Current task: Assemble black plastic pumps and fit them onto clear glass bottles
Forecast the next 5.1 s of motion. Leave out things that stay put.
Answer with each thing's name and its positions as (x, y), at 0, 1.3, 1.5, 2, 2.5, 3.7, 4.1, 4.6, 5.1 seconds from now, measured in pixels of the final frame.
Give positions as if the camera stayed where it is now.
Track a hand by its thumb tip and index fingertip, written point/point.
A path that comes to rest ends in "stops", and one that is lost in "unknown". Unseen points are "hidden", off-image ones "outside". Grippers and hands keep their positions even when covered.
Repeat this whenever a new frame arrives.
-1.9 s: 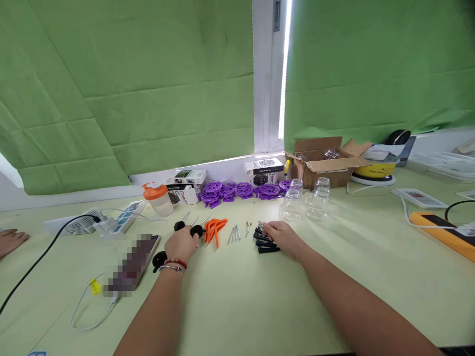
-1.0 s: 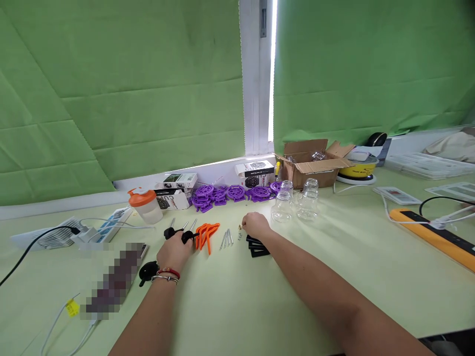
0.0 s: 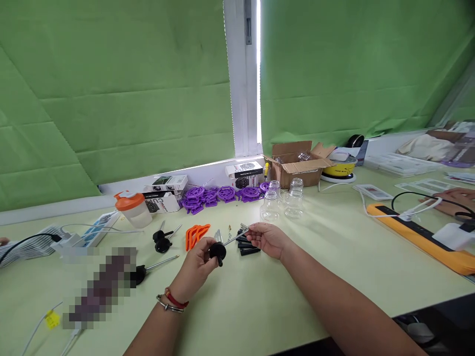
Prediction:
right hand: (251, 228)/(251, 229) (245, 230)/(247, 230) (245, 230)/(246, 230) (243, 234)/(247, 237) (244, 235)/(248, 240) (242, 231)/(249, 239) (242, 230)/(248, 242) (243, 232)/(244, 234) (242, 230)/(247, 241)

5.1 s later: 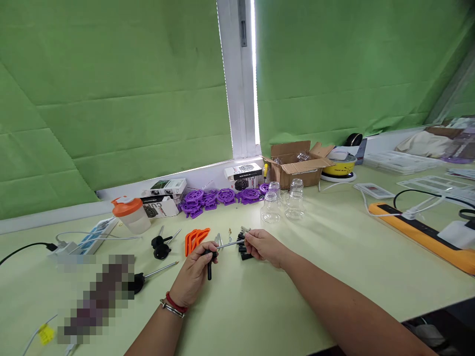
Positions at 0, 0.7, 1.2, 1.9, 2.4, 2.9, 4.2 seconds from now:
black pump with metal rod: (210, 256) (210, 257) (210, 257) (209, 257) (209, 257) (209, 258) (146, 289)
left hand: (212, 253)/(216, 251) (213, 253)/(216, 251) (213, 253)/(217, 251) (212, 254)/(216, 251) (212, 254)/(216, 251) (213, 255)/(216, 253) (162, 261)/(159, 258)

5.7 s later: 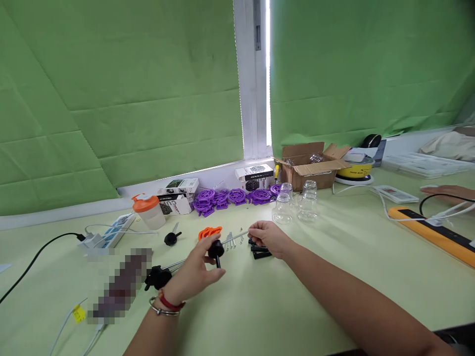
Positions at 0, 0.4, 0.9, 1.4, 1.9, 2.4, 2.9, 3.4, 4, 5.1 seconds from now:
black pump with metal rod: (216, 249) (231, 262) (227, 259) stops
left hand: (221, 268)/(222, 236) (235, 287)/(240, 251) (230, 285)/(236, 249) (229, 286)/(236, 251) (229, 289)/(235, 253) (227, 288)/(235, 253) (227, 288)/(235, 253) (226, 285)/(233, 251) (227, 285)/(234, 251) (228, 288)/(236, 251)
right hand: (250, 230)/(249, 234) (264, 245)/(265, 243) (262, 246)/(264, 245) (259, 246)/(262, 246) (258, 246)/(263, 252) (258, 242)/(263, 257) (258, 243)/(263, 255) (260, 239)/(261, 251) (257, 243)/(261, 251) (258, 246)/(264, 252)

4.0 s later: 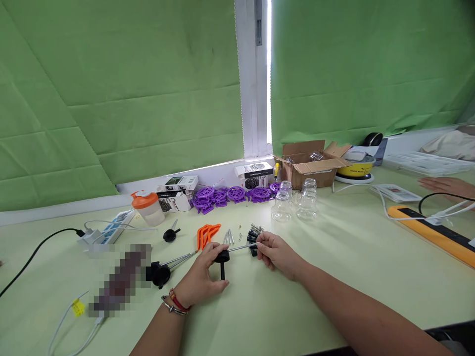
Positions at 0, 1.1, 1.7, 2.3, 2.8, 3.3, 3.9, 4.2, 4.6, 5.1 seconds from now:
black pump with metal rod: (222, 256) (224, 258) (178, 286) (173, 275) stops
black pump with metal rod: (170, 235) (170, 235) (170, 235) (170, 235) (174, 235) (203, 236) (213, 263) (220, 274) stops
left hand: (225, 282)/(232, 248) (226, 285)/(234, 248) (183, 307)/(187, 275) (181, 283)/(177, 257) (179, 239)/(177, 234) (197, 242)/(206, 236) (207, 271)/(222, 259) (210, 284)/(229, 271) stops
right hand: (255, 241)/(259, 248) (256, 243)/(262, 249) (256, 241)/(258, 247) (258, 241)/(260, 249) (260, 238)/(262, 244) (244, 227)/(241, 229) (255, 239)/(253, 241) (258, 257)/(259, 254) (258, 258)/(256, 258) (257, 258)/(256, 259)

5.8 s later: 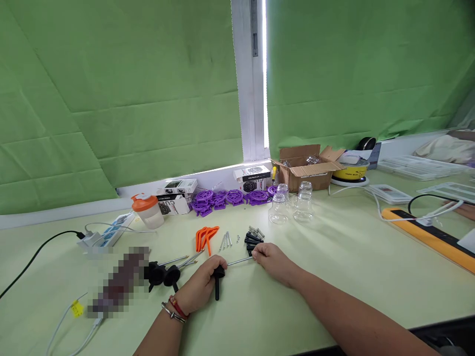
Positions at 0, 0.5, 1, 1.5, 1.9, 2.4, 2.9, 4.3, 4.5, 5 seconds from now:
right hand: (252, 254)/(260, 262) (251, 254)/(259, 261) (251, 249)/(259, 264) (250, 251)/(255, 262) (252, 258)/(250, 255) (255, 258)/(255, 258) (253, 255)/(261, 264) (252, 255)/(259, 264) (252, 256)/(255, 259) (252, 259)/(255, 259)

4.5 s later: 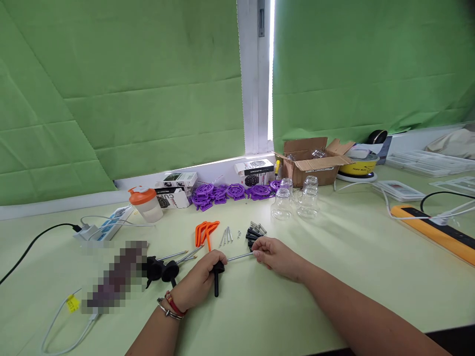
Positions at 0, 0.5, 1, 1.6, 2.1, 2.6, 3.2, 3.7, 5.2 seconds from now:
black pump with metal rod: (217, 268) (218, 268) (219, 268) (219, 268) (219, 268) (220, 269) (220, 270) (167, 231) (163, 241)
left hand: (208, 279)/(227, 267) (208, 280)/(227, 268) (209, 279)/(227, 267) (210, 277)/(228, 267) (209, 278)/(228, 267) (211, 279)/(230, 269) (226, 293)/(232, 268) (172, 233)/(175, 228) (241, 263)/(241, 249)

